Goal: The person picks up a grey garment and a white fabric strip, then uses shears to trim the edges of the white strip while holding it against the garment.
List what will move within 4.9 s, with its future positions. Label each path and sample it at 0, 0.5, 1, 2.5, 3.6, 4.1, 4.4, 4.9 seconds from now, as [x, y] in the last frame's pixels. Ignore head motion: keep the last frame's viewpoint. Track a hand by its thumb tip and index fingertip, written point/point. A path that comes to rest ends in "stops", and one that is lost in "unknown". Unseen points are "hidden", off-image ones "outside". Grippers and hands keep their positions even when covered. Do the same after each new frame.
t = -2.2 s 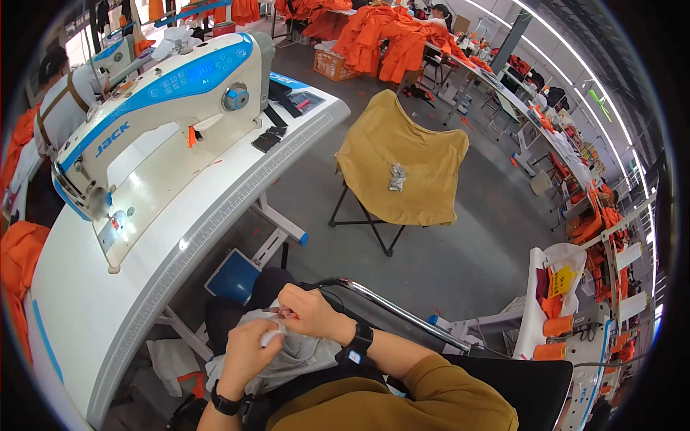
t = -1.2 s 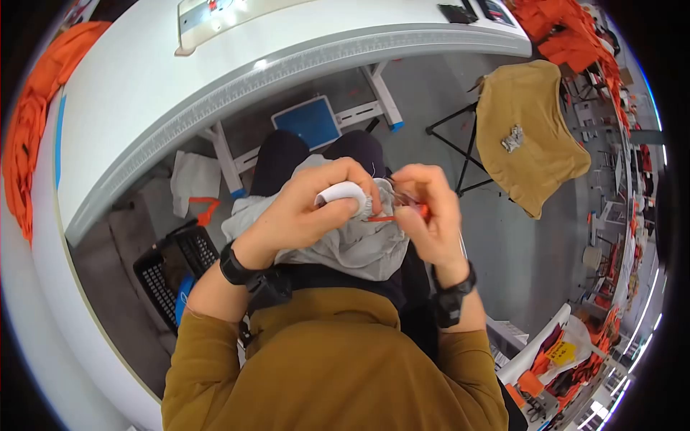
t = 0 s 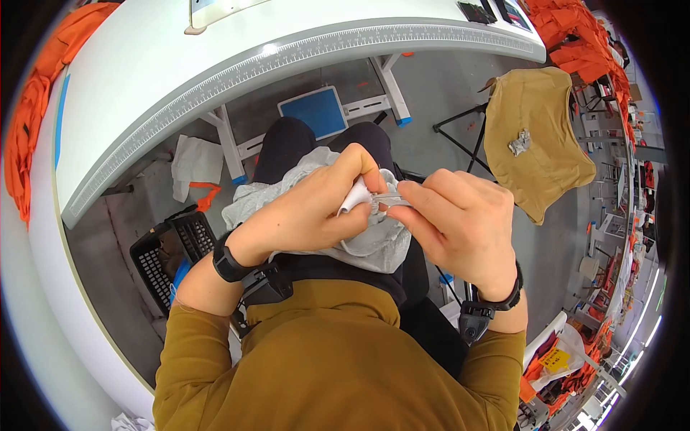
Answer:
grey garment: [361, 242] [355, 238] [356, 240] [341, 236] [269, 207] stops
thread shears with orange loop: [392, 199] [400, 191] [402, 216] [393, 203] [383, 200] [388, 219] [396, 209] [416, 180]
left hand: [358, 207]/[365, 190] [358, 193]/[363, 171] [354, 203]/[365, 164] [361, 193]/[362, 199] [363, 194]/[361, 189] [365, 196]/[362, 190] [363, 202]/[361, 204] [368, 195]/[354, 186]
right hand: [405, 209]/[415, 196] [395, 192]/[408, 179] [389, 211]/[378, 190] [388, 186]/[382, 177] [380, 207]/[385, 207] [384, 204]/[388, 206] [381, 203]/[385, 191] [400, 180]/[406, 182]

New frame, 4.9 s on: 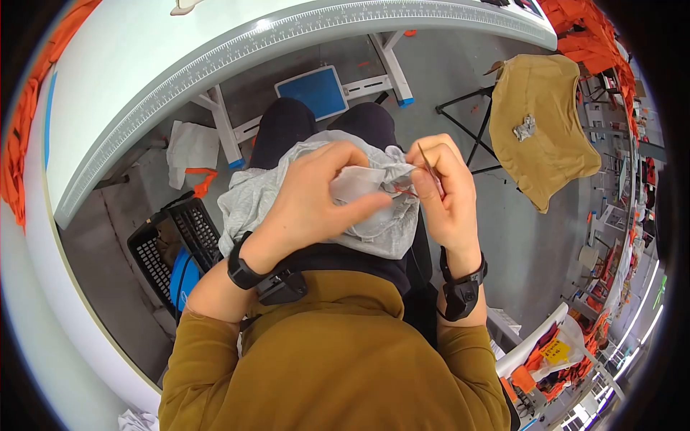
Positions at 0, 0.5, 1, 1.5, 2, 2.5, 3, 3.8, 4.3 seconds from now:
grey garment: [270, 196] [364, 228] [285, 196] [285, 195] [378, 230] [383, 226] [367, 227] [364, 221] [287, 198]
white fabric strip: [356, 185] [377, 180] [380, 165] [386, 168] [375, 175] [382, 143] [360, 153] [359, 116] [362, 140]
thread shears with orange loop: [430, 169] [444, 160] [412, 191] [431, 186] [412, 190] [456, 154] [451, 137] [456, 185] [432, 218]
left hand: [377, 185]/[361, 174] [387, 192]/[388, 192] [396, 177]/[398, 166] [399, 180]/[398, 171] [392, 188]/[391, 165] [366, 126]/[382, 124] [396, 197]/[353, 112] [381, 142]/[374, 153] [386, 165]/[389, 172]
right hand: [413, 168]/[420, 171] [429, 148]/[433, 149] [411, 200]/[413, 196] [434, 196]/[414, 200] [398, 191]/[409, 174] [439, 163]/[436, 161] [429, 142]/[419, 148] [410, 172]/[420, 182] [446, 195]/[413, 197]

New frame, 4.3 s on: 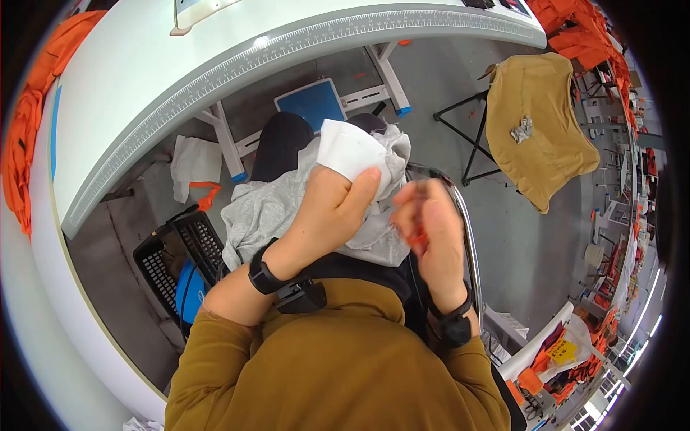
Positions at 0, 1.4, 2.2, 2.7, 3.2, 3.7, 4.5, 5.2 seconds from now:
grey garment: [282, 207] [357, 212] [276, 207] [273, 204] [259, 209] [257, 211] [265, 208] [274, 204]
white fabric strip: [350, 150] [315, 132] [337, 159] [340, 165] [313, 150] [311, 154] [327, 159] [335, 152]
thread shears with orange loop: [419, 221] [445, 165] [411, 156] [405, 153] [377, 185] [376, 188] [409, 158] [429, 145]
left hand: [373, 172]/[378, 180] [349, 151]/[354, 156] [373, 182]/[374, 172] [364, 183]/[369, 170] [351, 166]/[353, 159] [353, 169]/[353, 165] [366, 184]/[366, 176] [370, 177]/[368, 162]
right hand: [430, 198]/[401, 202] [419, 168]/[429, 182] [382, 160]/[385, 173] [378, 169]/[383, 176] [397, 186]/[367, 196] [398, 184]/[362, 209] [378, 168]/[380, 176] [401, 161]/[403, 171]

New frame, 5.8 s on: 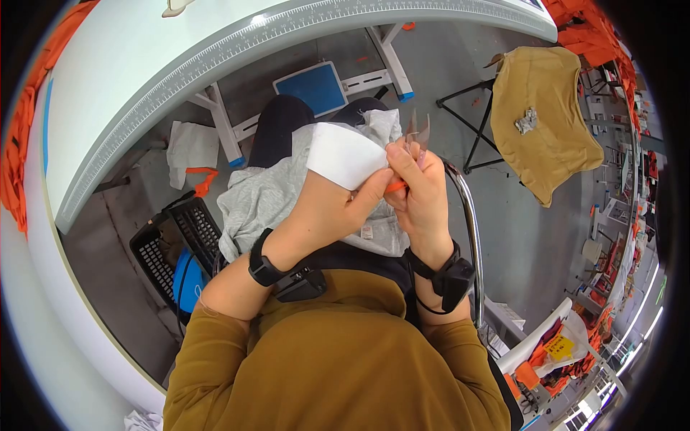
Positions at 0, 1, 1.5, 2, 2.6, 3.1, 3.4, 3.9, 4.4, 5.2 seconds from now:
grey garment: [275, 194] [263, 204] [260, 204] [261, 203] [267, 198] [266, 199] [347, 211] [275, 199] [270, 197] [276, 198]
white fabric strip: [344, 155] [322, 167] [321, 164] [320, 166] [334, 170] [329, 168] [297, 166] [335, 147] [333, 149] [347, 159]
thread shears with orange loop: [417, 142] [406, 160] [385, 185] [384, 185] [406, 161] [400, 157] [441, 160] [446, 125] [385, 184] [410, 161]
left hand: [387, 172]/[389, 169] [367, 175]/[363, 171] [364, 175]/[364, 172] [363, 174]/[363, 174] [374, 185]/[379, 174] [365, 188]/[372, 171] [321, 174]/[328, 170] [372, 173]/[371, 170] [367, 171]/[368, 177] [383, 184]/[386, 179]
right hand: [398, 145]/[395, 173] [380, 159]/[383, 159] [405, 184]/[376, 210] [408, 179]/[375, 212] [376, 167]/[386, 181] [374, 169]/[388, 186] [425, 145]/[432, 157] [440, 128]/[419, 137] [408, 182]/[377, 211] [387, 171]/[395, 174]

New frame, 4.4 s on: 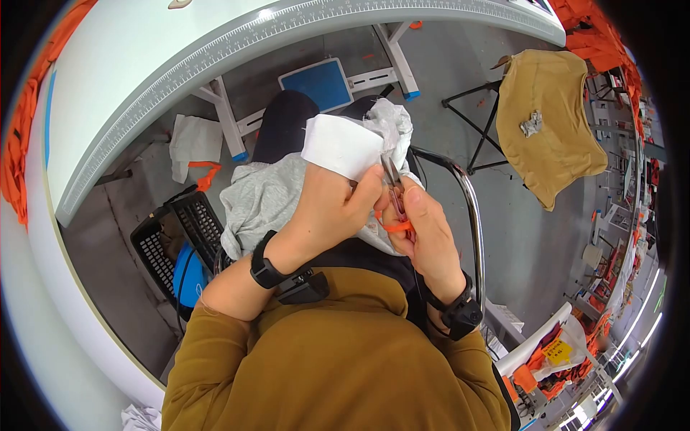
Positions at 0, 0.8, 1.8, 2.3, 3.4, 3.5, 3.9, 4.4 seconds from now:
grey garment: [276, 194] [282, 195] [280, 192] [284, 195] [409, 232] [427, 241] [412, 260] [410, 264]
white fabric strip: [342, 147] [357, 157] [347, 146] [357, 153] [347, 186] [344, 221] [402, 193] [400, 197]
thread shears with orange loop: [394, 183] [419, 161] [433, 186] [412, 183] [457, 187] [488, 192] [458, 218] [463, 229]
left hand: [376, 169]/[377, 175] [392, 184]/[395, 179] [384, 166]/[382, 170] [394, 175]/[395, 170] [379, 202]/[377, 198] [388, 228]/[389, 228] [419, 208]/[416, 214] [411, 224]/[417, 214]
right hand: [418, 182]/[385, 211] [395, 170]/[404, 173] [451, 170]/[416, 178] [431, 184]/[400, 206] [457, 188]/[469, 195] [485, 185]/[489, 194] [446, 218]/[434, 224] [449, 231]/[442, 234]

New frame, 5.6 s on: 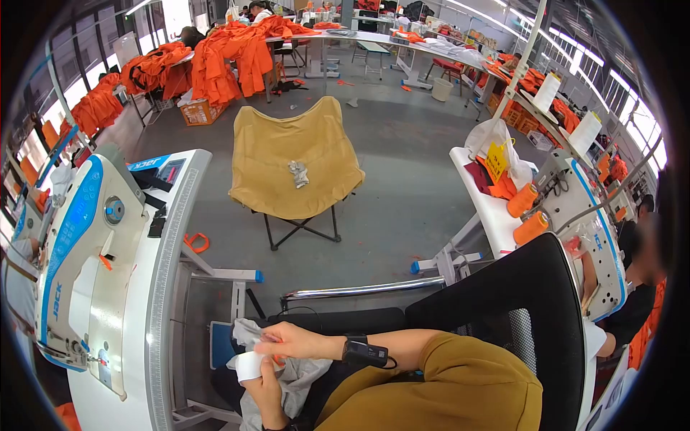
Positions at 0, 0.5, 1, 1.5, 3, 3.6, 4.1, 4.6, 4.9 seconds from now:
grey garment: [296, 377] [300, 377] [299, 380] [300, 381] [241, 401] [283, 360] [235, 396] [234, 402] [230, 402]
white fabric strip: [249, 365] [254, 363] [252, 369] [257, 375] [247, 363] [250, 390] [247, 366] [242, 366] [234, 367]
thread shears with orange loop: [268, 340] [278, 336] [272, 344] [273, 348] [260, 336] [281, 321] [257, 311] [255, 332] [269, 337]
left hand: [264, 358]/[265, 356] [274, 352]/[271, 349] [271, 363]/[269, 359] [271, 365]/[271, 361] [255, 352]/[264, 349] [264, 365]/[257, 357] [262, 354]/[264, 353] [254, 357]/[260, 356] [243, 358]/[252, 356]
right hand: [256, 344]/[267, 349] [265, 348]/[279, 347] [271, 358]/[280, 354] [274, 356]/[280, 349] [257, 346]/[268, 344] [280, 324]/[292, 320] [257, 328]/[267, 330] [253, 346]/[262, 349] [261, 327]/[270, 341]

